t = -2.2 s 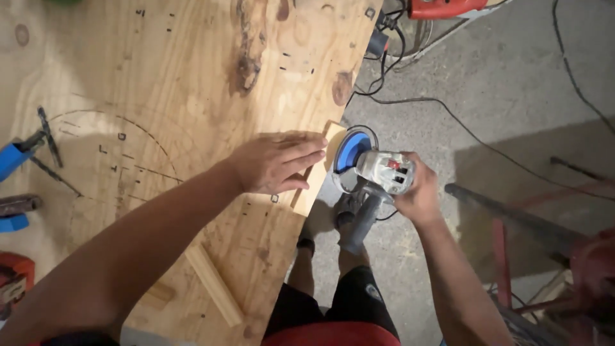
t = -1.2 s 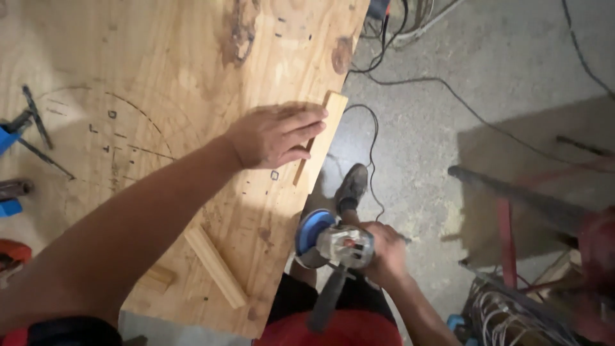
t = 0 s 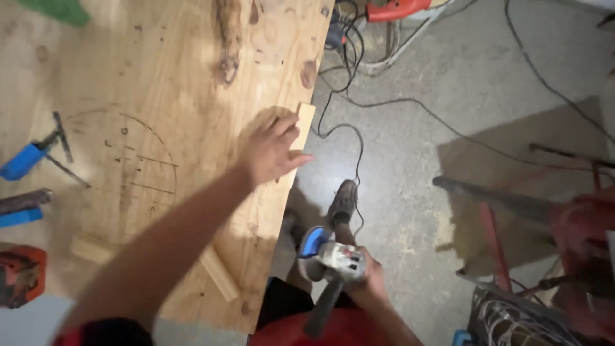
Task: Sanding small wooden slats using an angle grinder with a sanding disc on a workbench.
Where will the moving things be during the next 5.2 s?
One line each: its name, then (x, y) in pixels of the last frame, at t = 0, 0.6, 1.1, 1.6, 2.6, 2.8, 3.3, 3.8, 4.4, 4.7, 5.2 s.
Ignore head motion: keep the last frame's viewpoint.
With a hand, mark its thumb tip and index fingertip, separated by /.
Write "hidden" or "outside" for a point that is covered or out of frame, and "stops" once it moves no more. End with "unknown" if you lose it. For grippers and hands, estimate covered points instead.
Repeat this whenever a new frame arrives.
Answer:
angle grinder with blue sanding disc: (341, 260) (394, 262) (379, 204) (358, 138) (335, 227) (345, 168) (344, 162) (350, 257) (384, 241) (369, 212) (363, 142)
left hand: (308, 163)/(297, 132) (283, 162)/(295, 164) (297, 157)/(298, 124) (295, 145)/(301, 123) (287, 139)/(299, 126) (287, 142)/(300, 125) (288, 140)/(302, 124) (305, 151)/(290, 133) (287, 155)/(285, 135) (298, 147)/(303, 126) (301, 140)/(307, 118)
right hand: (338, 273)/(349, 258) (384, 280)/(397, 254) (375, 225)/(385, 202) (363, 149)/(364, 126) (330, 239)/(339, 223) (337, 185)/(348, 174) (332, 174)/(342, 162) (343, 268)/(355, 252) (378, 262)/(388, 248) (360, 227)/(373, 213) (359, 149)/(367, 134)

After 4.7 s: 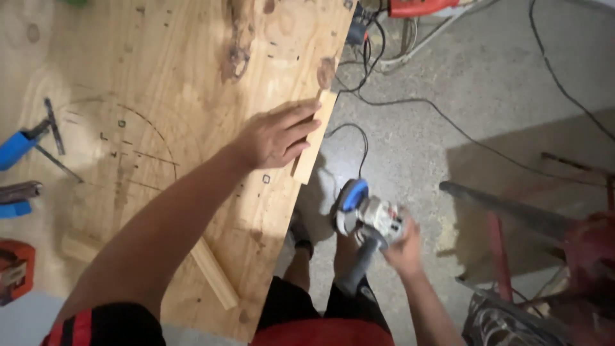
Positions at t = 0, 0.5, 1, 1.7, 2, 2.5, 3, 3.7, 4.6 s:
angle grinder with blue sanding disc: (381, 219) (382, 144) (378, 133) (378, 135) (355, 185) (345, 210) (369, 132) (350, 247) (352, 190)
short pale wooden slat: (314, 136) (318, 132) (317, 128) (317, 130) (319, 128) (318, 129) (316, 129) (317, 127) (290, 138)
left hand: (313, 146)/(321, 124) (317, 139)/(326, 115) (317, 136)/(326, 114) (316, 136)/(327, 115) (317, 136)/(325, 115) (316, 137)/(326, 116) (313, 136)/(323, 115) (325, 143)/(316, 120) (321, 150)/(316, 141)
right hand: (371, 234)/(386, 221) (376, 152)/(388, 136) (374, 140)/(383, 124) (375, 140)/(383, 126) (355, 184)/(360, 169) (349, 207)/(355, 195) (354, 142)/(366, 132) (337, 263)/(350, 238) (339, 189)/(343, 190)

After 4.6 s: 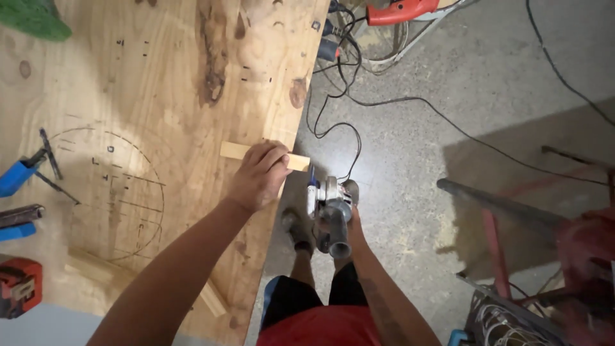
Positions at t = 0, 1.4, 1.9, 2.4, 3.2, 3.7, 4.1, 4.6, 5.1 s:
angle grinder with blue sanding disc: (333, 200) (342, 216) (355, 222) (348, 173) (367, 218) (359, 173) (353, 159) (362, 185) (347, 170)
short pale wooden slat: (265, 157) (267, 153) (265, 148) (269, 138) (267, 139) (265, 138) (262, 137) (265, 137) (267, 138)
left hand: (296, 167)/(291, 159) (294, 169)/(289, 156) (295, 153)/(291, 142) (294, 131)/(285, 131) (293, 134)/(284, 131) (294, 148)/(292, 138) (288, 147)/(285, 138) (280, 150)/(284, 140) (282, 148)/(286, 138)
right hand: (320, 199)/(325, 200) (348, 238)/(357, 221) (352, 241)/(367, 228) (349, 192)/(361, 177) (366, 242)/(382, 217) (357, 201)/(373, 177) (369, 186)/(378, 162) (367, 206)/(377, 185) (334, 193)/(341, 182)

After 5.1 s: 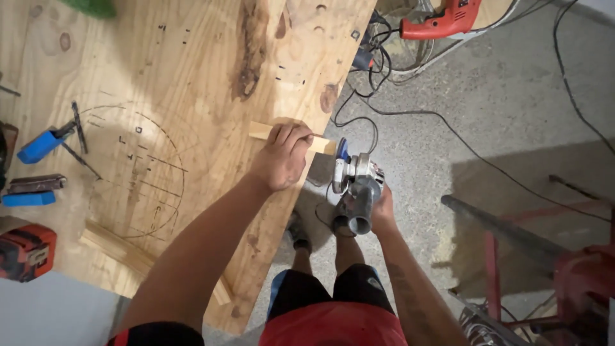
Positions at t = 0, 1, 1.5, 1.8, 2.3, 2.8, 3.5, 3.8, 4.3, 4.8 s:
angle grinder with blue sanding disc: (363, 179) (391, 232) (368, 202) (359, 189) (360, 236) (421, 238) (402, 247) (384, 259) (314, 231) (339, 185)
short pale wooden slat: (293, 138) (281, 151) (280, 154) (281, 152) (278, 155) (204, 144) (190, 138) stops
long narrow wooden slat: (215, 282) (215, 282) (215, 282) (215, 282) (215, 282) (239, 255) (270, 219) (248, 225) (208, 245) (232, 224)
left hand: (306, 150)/(311, 140) (274, 146)/(275, 140) (299, 167)/(303, 149) (300, 167)/(303, 150) (297, 169)/(299, 153) (211, 151)/(196, 133) (278, 214)/(277, 202) (268, 222)/(251, 199) (242, 241)/(239, 230) (255, 232)/(249, 225)
right hand: (348, 199)/(356, 189) (377, 253)/(387, 236) (359, 224)/(379, 201) (350, 211)/(372, 193) (353, 254)/(366, 230) (403, 261)/(415, 244) (392, 267)/(394, 257) (373, 279)/(394, 256) (333, 236)/(325, 218) (360, 201)/(353, 176)

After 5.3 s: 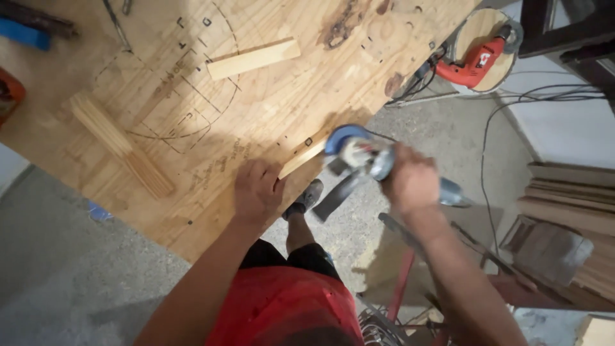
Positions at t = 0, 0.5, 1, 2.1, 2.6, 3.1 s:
angle grinder with blue sanding disc: (373, 160) (357, 167) (341, 176) (379, 234) (349, 181) (373, 171)
long narrow wooden slat: (307, 154) (309, 155) (308, 152) (317, 157) (316, 154) (320, 150)
left hand: (290, 175)/(279, 167) (288, 177)/(277, 172) (287, 176)/(279, 169) (290, 157)/(293, 148) (300, 160)/(292, 153) (299, 166)/(295, 154)
right hand: (392, 174)/(393, 155) (380, 177)/(382, 158) (365, 185)/(367, 159) (382, 250)/(397, 242) (362, 202)/(375, 181) (382, 197)/(397, 176)

